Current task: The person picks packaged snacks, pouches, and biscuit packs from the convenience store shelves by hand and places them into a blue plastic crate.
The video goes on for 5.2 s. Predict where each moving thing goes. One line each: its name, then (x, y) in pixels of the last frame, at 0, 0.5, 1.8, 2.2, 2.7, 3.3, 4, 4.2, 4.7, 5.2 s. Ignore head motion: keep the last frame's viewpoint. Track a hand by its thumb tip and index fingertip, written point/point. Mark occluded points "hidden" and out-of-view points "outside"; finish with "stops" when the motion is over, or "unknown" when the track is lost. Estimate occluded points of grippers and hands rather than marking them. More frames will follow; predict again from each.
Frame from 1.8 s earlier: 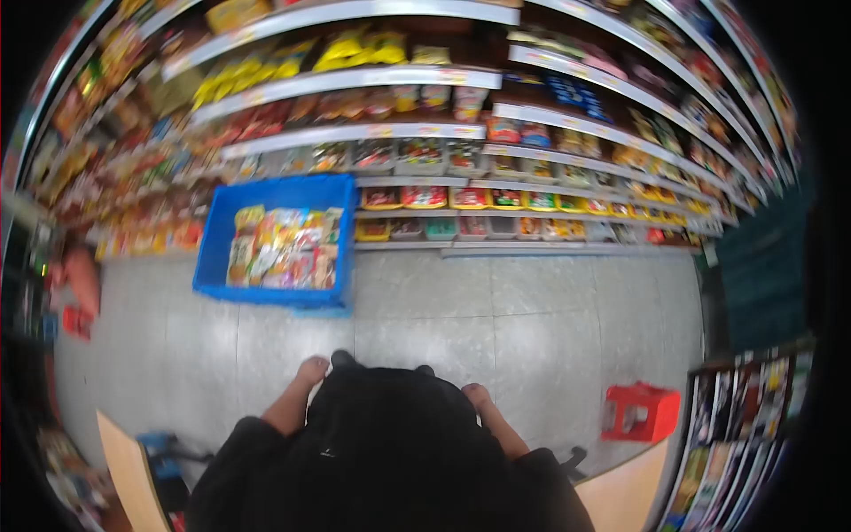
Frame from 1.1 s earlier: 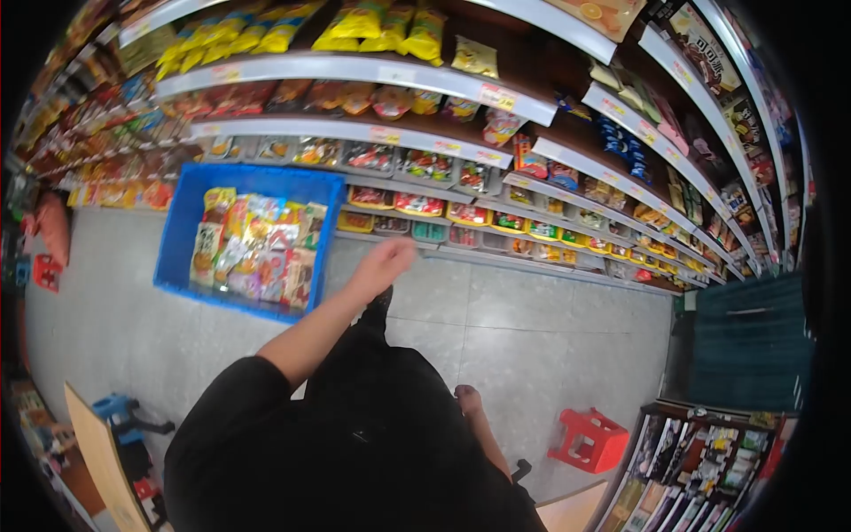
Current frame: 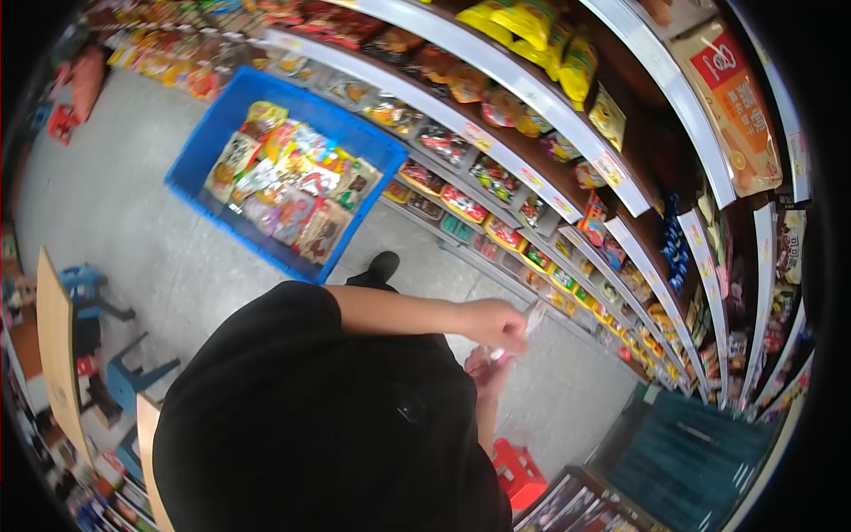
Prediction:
pink and white drink pouch: (520, 335) (392, 350) (330, 166) (338, 168) stops
left hand: (516, 347)/(508, 338) (377, 374)/(378, 347) (308, 182)/(315, 169) (318, 193)/(330, 186) (302, 200)/(311, 193) (280, 284)/(283, 264) (298, 296)/(297, 265) (336, 304)/(337, 265) (388, 255)/(390, 218) (390, 287)/(382, 276)
right hand: (503, 354)/(487, 346) (417, 333)/(417, 327) (325, 183)/(337, 181) (305, 211)/(318, 203) (295, 246)/(303, 237) (364, 394)/(365, 399) (341, 417)/(338, 418) (337, 426)/(332, 427) (402, 416)/(401, 418) (486, 387)/(486, 384)

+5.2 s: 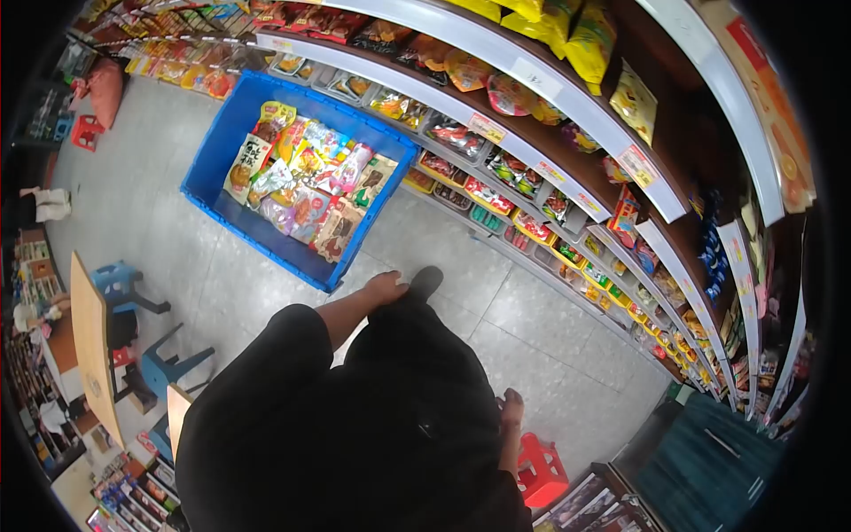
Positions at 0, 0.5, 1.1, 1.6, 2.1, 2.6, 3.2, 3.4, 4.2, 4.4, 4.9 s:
left hand: (406, 287)/(400, 275) (390, 286)/(380, 283) (443, 280)/(434, 272) (527, 323)/(519, 287) (586, 346)/(566, 334) (585, 341)/(572, 333) (599, 325)/(587, 319) (578, 316)/(565, 311) (623, 330)/(615, 327) (661, 356)/(657, 352) (740, 348)/(744, 335)
right hand: (505, 391)/(506, 387) (512, 386)/(518, 385) (510, 405)/(510, 414) (525, 422)/(515, 426) (533, 428)/(522, 425) (543, 438)/(534, 437) (578, 413)/(572, 412) (605, 403)/(599, 403) (621, 387)/(616, 385) (643, 381)/(639, 379) (734, 378)/(739, 368)

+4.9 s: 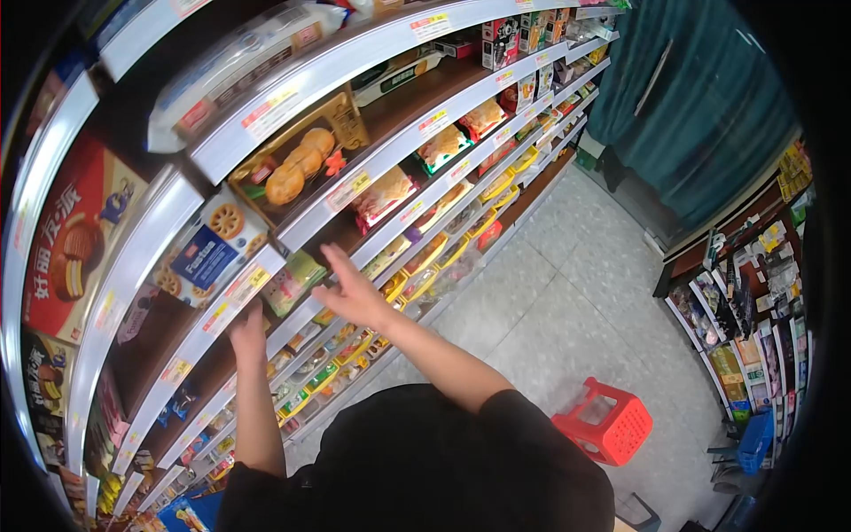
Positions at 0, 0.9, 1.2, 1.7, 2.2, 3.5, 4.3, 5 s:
green candy bag with pink cartoon: (294, 282) (315, 343) (323, 424) (378, 516) outside outside outside outside
left hand: (255, 300)/(242, 287) (279, 364)/(286, 341) (302, 417)/(323, 399) (328, 500)/(353, 491) outside/(409, 530) outside outside outside
right hand: (318, 293)/(327, 249) (350, 344)/(347, 336) (350, 439)/(358, 432) outside/(333, 523) outside outside outside outside

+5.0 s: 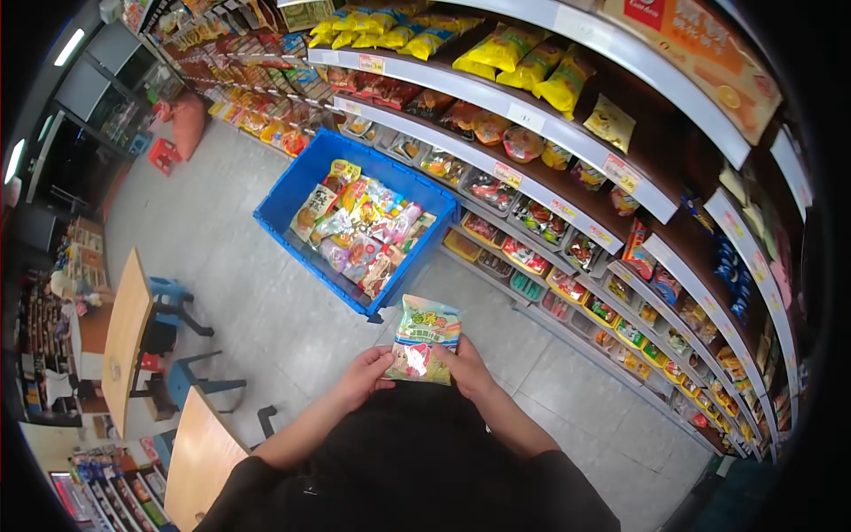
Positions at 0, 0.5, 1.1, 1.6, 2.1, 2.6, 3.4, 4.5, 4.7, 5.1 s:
green candy bag with pink cartoon: (425, 340) (410, 299) (360, 240) (374, 229) (372, 229) (368, 253) (373, 261) (368, 260) (370, 261) (355, 238)
left hand: (391, 355)/(400, 354) (393, 313)/(398, 311) (347, 249)/(346, 237) (355, 232)/(359, 217) (345, 240)/(350, 227) (348, 232)/(354, 224) (325, 222)/(325, 213) (336, 175)/(336, 161) (345, 180)/(345, 170) (319, 173)/(323, 167)
right hand: (436, 347)/(435, 334) (423, 308)/(424, 297) (361, 247)/(373, 240) (374, 245)/(391, 240) (366, 247)/(367, 234) (358, 271)/(362, 265) (355, 279)/(365, 271) (360, 270)/(383, 254) (368, 272)/(387, 256) (358, 246)/(372, 236)

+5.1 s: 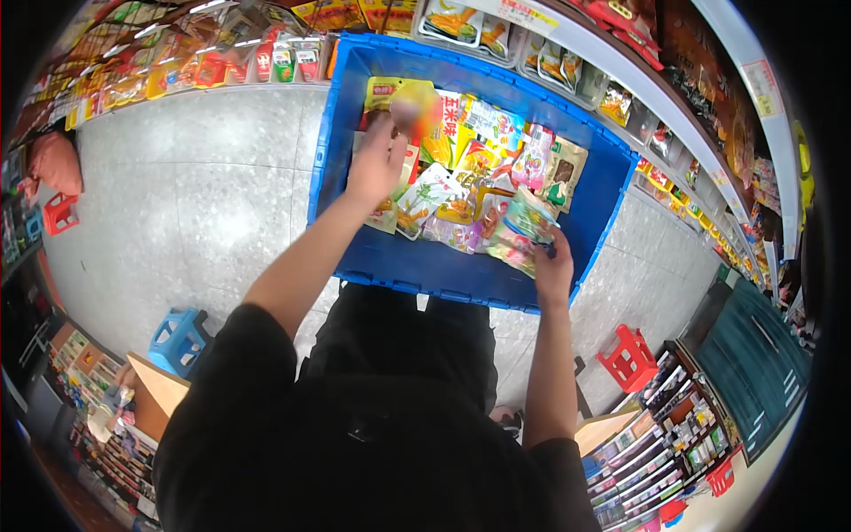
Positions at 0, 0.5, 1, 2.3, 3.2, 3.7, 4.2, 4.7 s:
green candy bag with pink cartoon: (521, 231) (392, 107) stops
left hand: (405, 141)/(395, 119) (394, 199)/(386, 169) (395, 141)/(393, 111) (431, 332)/(429, 312) (372, 369)/(348, 343) (334, 319)/(313, 300) (293, 270)/(291, 253) (353, 314)/(338, 288)
right hand: (537, 247)/(546, 224) (406, 127)/(406, 104) (412, 145)/(410, 114) (476, 395)/(476, 392) (474, 376)/(484, 364) (476, 381)/(474, 372) (482, 353)/(485, 347) (488, 349)/(519, 341)

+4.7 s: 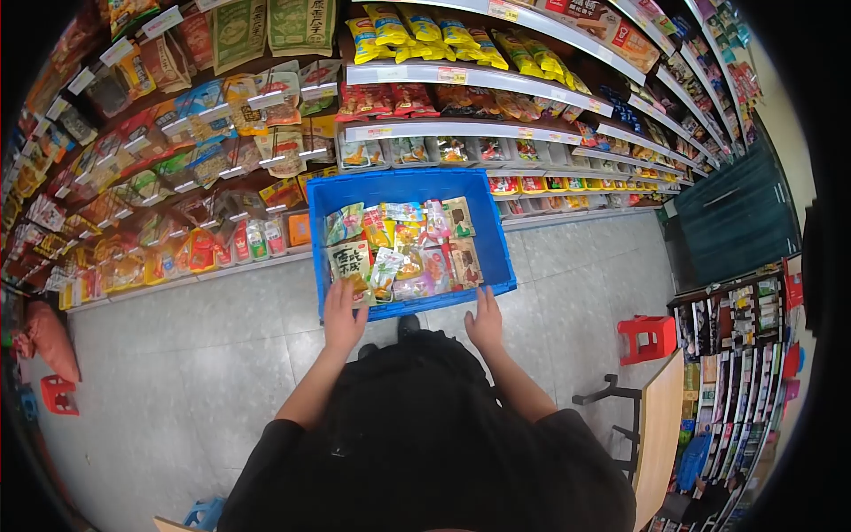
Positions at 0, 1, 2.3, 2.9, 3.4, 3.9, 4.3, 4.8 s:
left hand: (363, 307)/(349, 284) (402, 265)/(391, 259) (361, 290)/(362, 281) (345, 262)/(344, 255) (356, 283)/(353, 271) (364, 286)/(361, 268) (484, 372)/(482, 357) (518, 402)/(505, 402)
right hand: (471, 314)/(482, 290) (454, 232)/(457, 238) (358, 279)/(361, 279) (340, 284)/(350, 277) (337, 305)/(337, 302) (371, 311)/(374, 299) (439, 358)/(448, 342) (468, 387)/(470, 375)

